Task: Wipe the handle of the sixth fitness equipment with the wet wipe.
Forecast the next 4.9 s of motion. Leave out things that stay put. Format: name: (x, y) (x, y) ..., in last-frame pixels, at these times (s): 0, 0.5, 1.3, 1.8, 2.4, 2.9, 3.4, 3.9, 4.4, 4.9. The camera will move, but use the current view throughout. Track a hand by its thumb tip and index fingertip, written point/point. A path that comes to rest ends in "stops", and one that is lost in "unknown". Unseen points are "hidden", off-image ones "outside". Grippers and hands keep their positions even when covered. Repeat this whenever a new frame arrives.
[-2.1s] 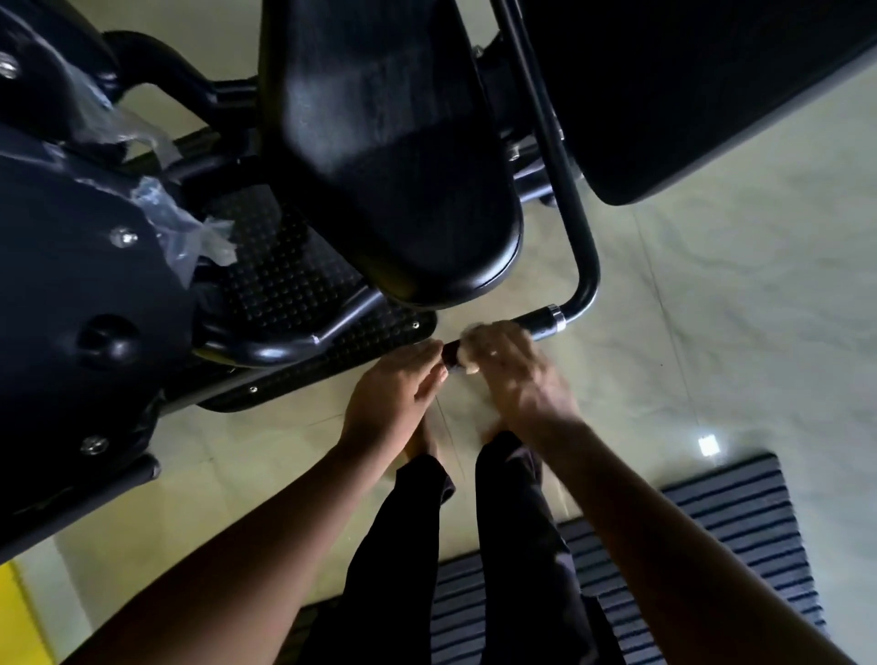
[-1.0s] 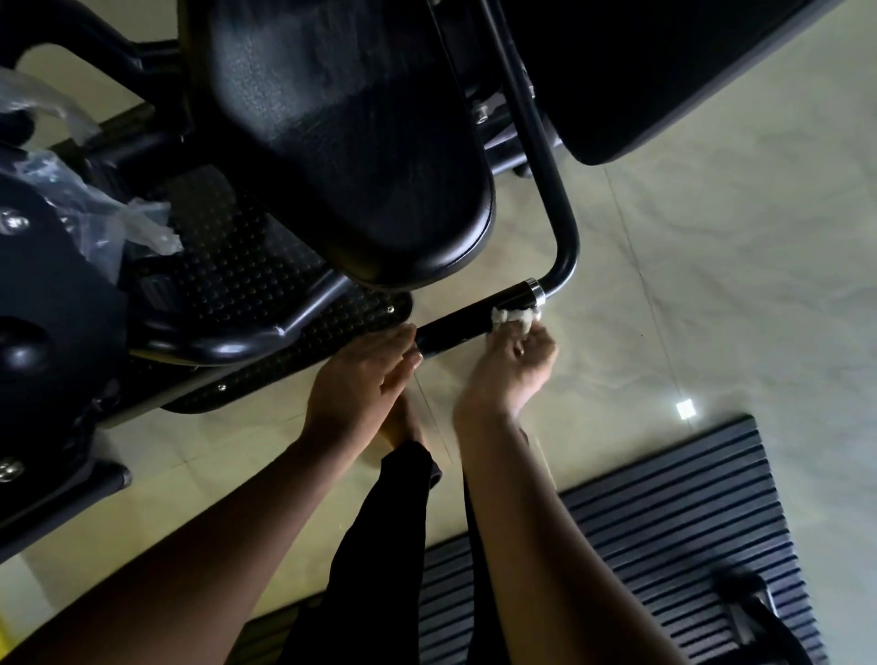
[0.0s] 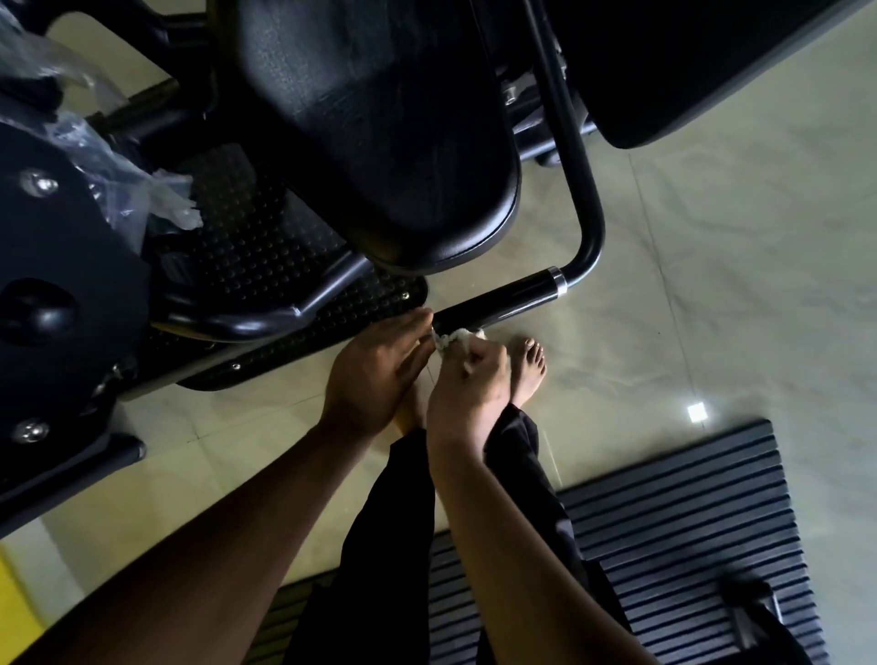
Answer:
crumpled white wet wipe: (460, 339) (432, 310) hidden hidden (469, 342) (435, 338) (543, 294) outside hidden hidden
left hand: (429, 339)/(422, 313) (429, 340)/(419, 317) (428, 340)/(420, 315) (428, 342)/(419, 316) (426, 341)/(419, 315) (427, 339)/(424, 317) (434, 337)/(432, 313) (743, 279)/(711, 231) unknown
right hand: (466, 339)/(465, 343) (452, 306)/(426, 294) (531, 278)/(508, 273) unknown

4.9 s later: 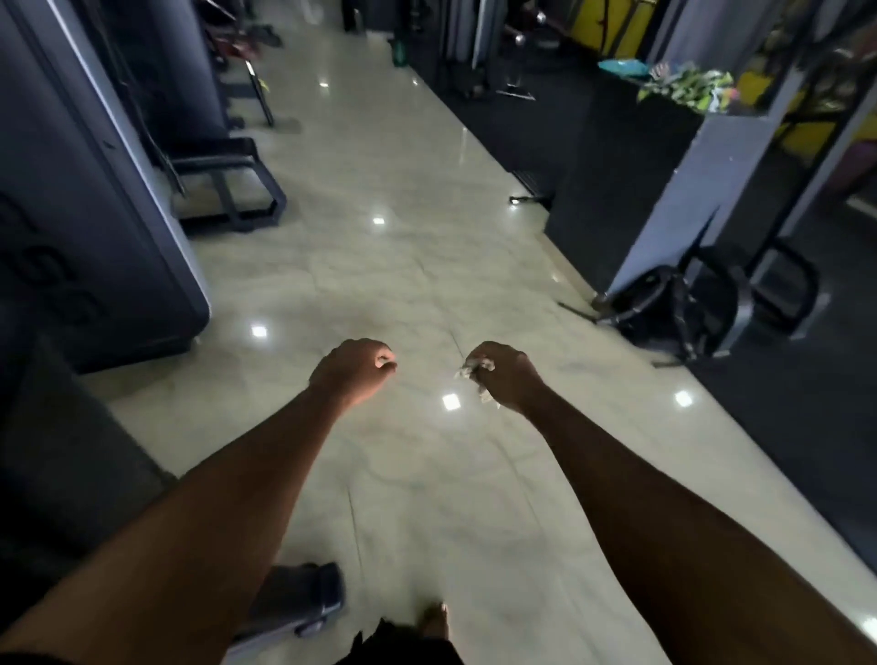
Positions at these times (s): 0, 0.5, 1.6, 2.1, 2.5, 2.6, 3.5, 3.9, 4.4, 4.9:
crumpled white wet wipe: (477, 373) (324, 214) (8, 444) (125, 486) (97, 498) (118, 497) (116, 485) (108, 487) (134, 485) (109, 506)
left hand: (392, 369)/(393, 367) (248, 243)/(244, 249) (45, 454)/(22, 490) (123, 474)/(70, 534) (122, 475)/(74, 537) (125, 475)/(74, 537) (128, 475)/(73, 537) stops
right hand: (481, 377)/(471, 376) (317, 210)/(318, 212) outside (127, 475)/(123, 490) (110, 479)/(102, 500) (126, 475)/(122, 494) (101, 485)/(96, 483) (113, 485)/(110, 482) (123, 479)/(125, 489) (108, 490)/(107, 491)

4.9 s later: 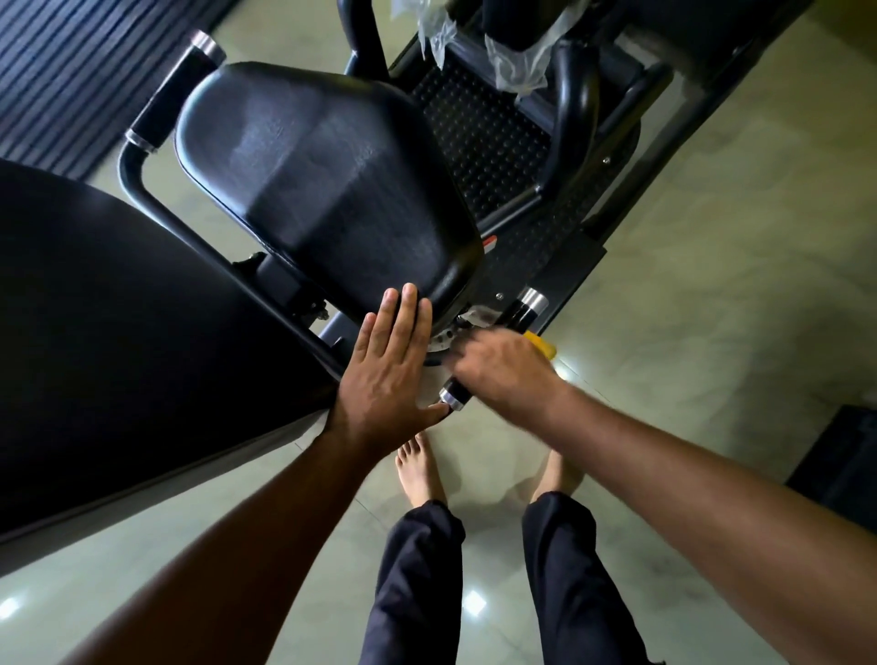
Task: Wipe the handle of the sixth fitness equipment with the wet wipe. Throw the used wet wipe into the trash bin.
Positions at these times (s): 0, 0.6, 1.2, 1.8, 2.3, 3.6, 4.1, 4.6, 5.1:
crumpled white wet wipe: (454, 351) (550, 304) (528, 341) (456, 375) (539, 308) hidden hidden hidden hidden
right hand: (486, 364)/(478, 363) (548, 322)/(544, 307) (501, 350)/(505, 341) (468, 383)/(458, 371) (556, 323)/(545, 311) unknown

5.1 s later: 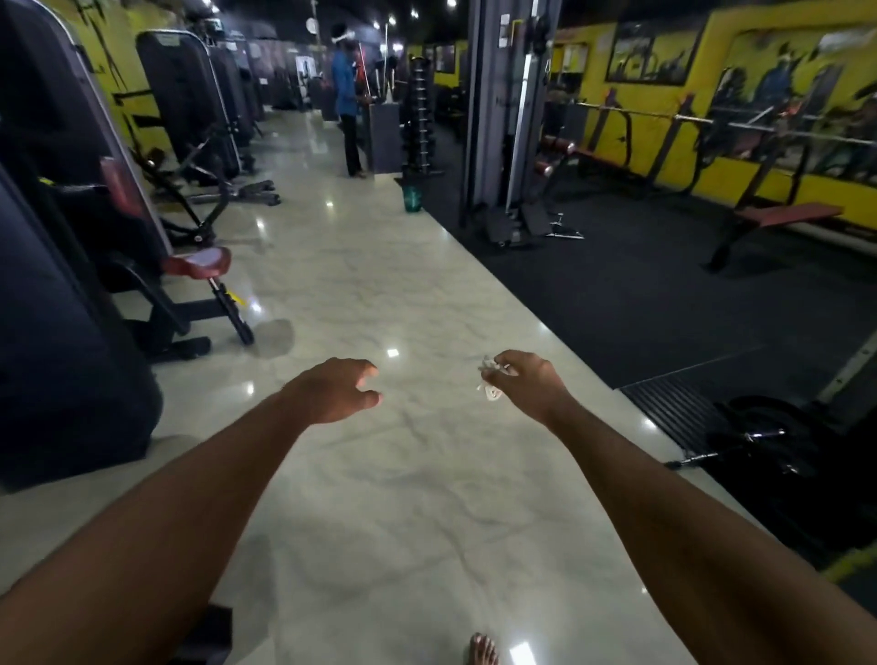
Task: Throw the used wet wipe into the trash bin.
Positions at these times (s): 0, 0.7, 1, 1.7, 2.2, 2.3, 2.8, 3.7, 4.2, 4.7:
crumpled white wet wipe: (493, 377) (436, 209) (432, 181) (421, 150) (417, 136) (417, 135) (410, 128) (409, 131) (410, 154) (411, 178)
left hand: (382, 397)/(374, 372) (386, 213)/(380, 210) (392, 183)/(388, 180) (394, 149)/(391, 148) (395, 136)/(393, 135) (395, 134)/(393, 134) (392, 127)/(391, 127) (397, 128)/(396, 130) (401, 150)/(402, 152) (403, 172)/(403, 174)
right hand: (484, 369)/(490, 376) (432, 201)/(434, 201) (430, 181)/(432, 181) (420, 147)/(421, 148) (416, 136)/(417, 136) (415, 133)/(417, 134) (409, 127)/(411, 128) (408, 130)/(409, 131) (409, 153)/(411, 155) (411, 178)/(412, 179)

